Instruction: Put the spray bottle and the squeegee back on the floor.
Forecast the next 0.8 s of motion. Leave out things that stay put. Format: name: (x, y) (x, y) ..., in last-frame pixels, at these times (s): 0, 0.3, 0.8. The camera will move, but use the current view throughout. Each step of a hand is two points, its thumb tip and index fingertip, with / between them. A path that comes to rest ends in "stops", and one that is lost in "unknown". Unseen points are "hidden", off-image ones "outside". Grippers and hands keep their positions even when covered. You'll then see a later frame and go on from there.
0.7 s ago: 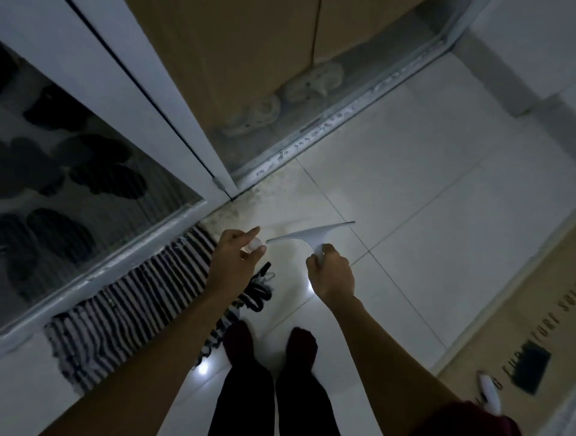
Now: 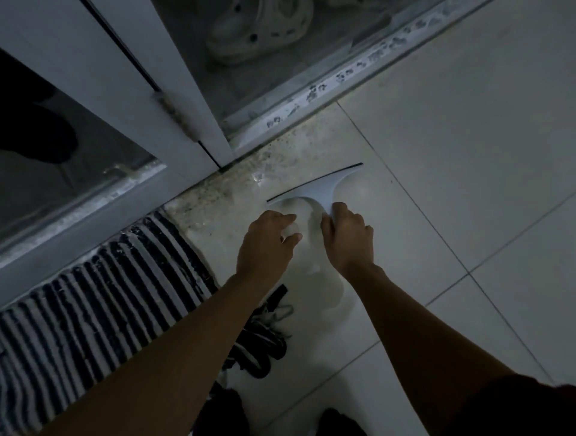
small clear spray bottle: (287, 232) (291, 222) (292, 215)
left hand: (299, 234)/(291, 216) (298, 224)/(291, 209) (307, 236)/(276, 201)
right hand: (324, 214)/(330, 219) (327, 212)/(329, 204) (340, 218)/(351, 209)

